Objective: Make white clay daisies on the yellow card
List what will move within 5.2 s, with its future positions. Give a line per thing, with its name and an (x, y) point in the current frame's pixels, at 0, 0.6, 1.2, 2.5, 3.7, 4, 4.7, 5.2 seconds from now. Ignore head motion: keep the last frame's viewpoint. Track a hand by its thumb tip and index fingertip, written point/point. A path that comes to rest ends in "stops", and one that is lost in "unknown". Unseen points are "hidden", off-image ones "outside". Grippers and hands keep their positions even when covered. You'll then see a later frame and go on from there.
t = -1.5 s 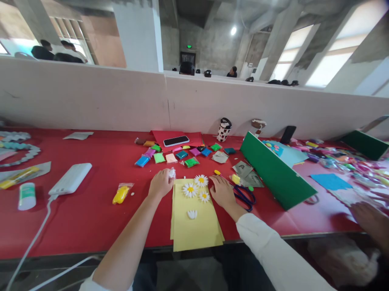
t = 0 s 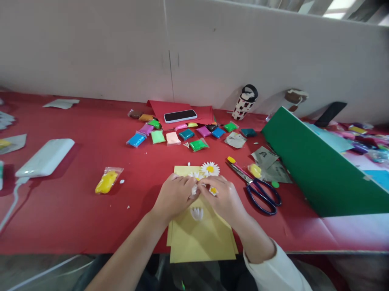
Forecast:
bag of white clay: (194, 190) (156, 179) stops
small white clay petal: hidden hidden hidden hidden (208, 189) (204, 184) (184, 176) (170, 171)
left hand: (196, 186)/(192, 187) (167, 169)/(188, 159) (165, 170)/(194, 158) (163, 171)/(196, 161) (208, 193)/(210, 188) (200, 185)/(202, 184) (174, 167)/(177, 165) (170, 167)/(175, 165)
right hand: (205, 183)/(202, 185) (200, 193)/(198, 192) (185, 222)/(172, 210) (187, 213)/(180, 205) (208, 190)/(205, 189) (229, 176)/(225, 180) (187, 198)/(181, 197) (183, 200)/(178, 202)

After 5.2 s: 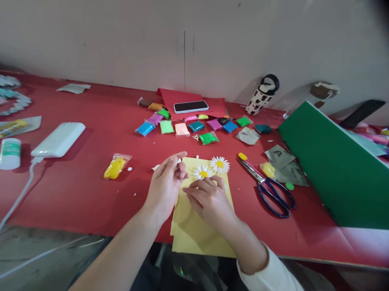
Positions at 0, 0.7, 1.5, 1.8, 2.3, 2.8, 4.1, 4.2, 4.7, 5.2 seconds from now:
small white clay petal: (179, 161) (188, 163) (189, 186) (190, 195) (189, 192) hidden (215, 185) (215, 185) (214, 185) (212, 184)
left hand: (179, 156)/(184, 155) (190, 163)/(189, 155) (179, 158)/(209, 151) (172, 158)/(205, 148) (171, 161)/(205, 152) (167, 161)/(202, 150) (218, 196)/(223, 177) (215, 192)/(223, 181) (215, 193)/(225, 185) (214, 187)/(219, 178)
right hand: (190, 192)/(184, 193) (200, 184)/(195, 186) (198, 203)/(192, 197) (195, 212)/(189, 193) (190, 213)/(187, 193) (188, 213)/(184, 194) (218, 183)/(212, 187) (216, 186)/(210, 189) (210, 190)/(208, 193) (220, 185)/(218, 182)

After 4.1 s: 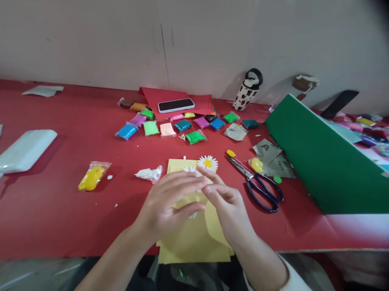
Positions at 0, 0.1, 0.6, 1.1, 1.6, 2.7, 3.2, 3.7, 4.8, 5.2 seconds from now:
left hand: (202, 203)/(205, 182) (200, 198)/(207, 186) (201, 199)/(210, 189) (199, 193)/(203, 183) (203, 191)/(205, 185) (205, 198)/(205, 182) (202, 197)/(205, 189) (201, 198)/(205, 192) (206, 195)/(207, 198) (204, 192)/(204, 197)
right hand: (203, 188)/(196, 193) (200, 191)/(195, 195) (194, 196)/(193, 200) (204, 190)/(202, 186) (206, 188)/(202, 187) (205, 190)/(202, 191) (208, 193)/(205, 194) (204, 195)/(203, 192) (204, 194)/(201, 194) (202, 193)/(201, 189)

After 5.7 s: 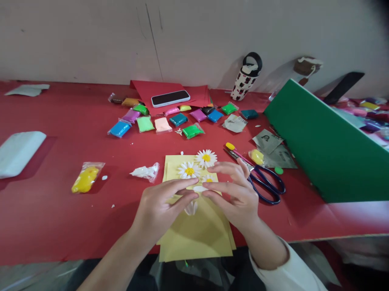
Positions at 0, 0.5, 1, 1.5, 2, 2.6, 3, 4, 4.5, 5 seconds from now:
small white clay petal: (200, 188) (203, 193) (203, 195) (201, 193) (201, 193) (197, 192) (195, 195) (200, 190) (202, 195) (199, 192)
left hand: (197, 194)/(198, 182) (196, 194)/(197, 192) (199, 196)/(202, 188) (201, 194)/(202, 184) (195, 195)/(197, 191) (198, 201)/(197, 181) (200, 204)/(199, 185) (195, 198)/(196, 187) (194, 197)/(196, 192) (193, 196)/(195, 190)

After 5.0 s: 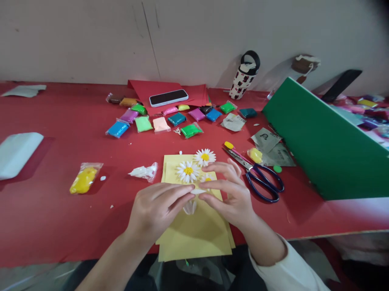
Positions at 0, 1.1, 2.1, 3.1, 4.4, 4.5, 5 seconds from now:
small white clay petal: (198, 192) (191, 193) (193, 194) (202, 218) (208, 202) (207, 201) (203, 200)
left hand: (191, 196)/(193, 189) (195, 196)/(196, 191) (195, 197)/(194, 192) (176, 201)/(181, 193) (193, 215)/(193, 198) (204, 225)/(193, 201) (201, 196)/(200, 201)
right hand: (199, 192)/(199, 187) (200, 191)/(198, 193) (199, 193)/(198, 190) (207, 217)/(205, 215) (209, 206)/(202, 196) (210, 204)/(204, 193) (204, 207)/(203, 191)

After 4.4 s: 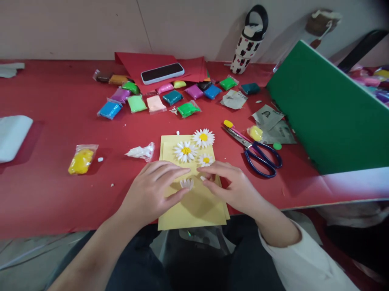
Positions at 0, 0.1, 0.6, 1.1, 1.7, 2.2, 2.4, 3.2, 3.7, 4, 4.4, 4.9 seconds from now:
small white clay petal: (203, 178) (203, 176) (197, 173) (195, 185) (198, 184) (197, 183) (197, 183) (198, 187) (199, 188) (200, 187) (197, 190) (195, 188)
left hand: (189, 190)/(189, 174) (199, 198)/(189, 177) (195, 170)/(195, 175) (192, 177)/(194, 179) (194, 182)/(196, 188) (197, 184)/(197, 194) (196, 183)/(198, 193) (197, 186)/(198, 194) (173, 172)/(175, 167) (175, 175)/(177, 170) (183, 189)/(190, 187) (184, 190)/(192, 188)
right hand: (205, 181)/(197, 172) (205, 179)/(199, 169) (198, 179)/(197, 164) (200, 181)/(185, 174) (200, 187)/(198, 184) (200, 186)/(197, 179) (202, 182)/(199, 183) (198, 193)/(196, 185) (203, 189)/(199, 186) (204, 188)/(201, 185) (202, 186)/(200, 189) (201, 183)/(197, 187)

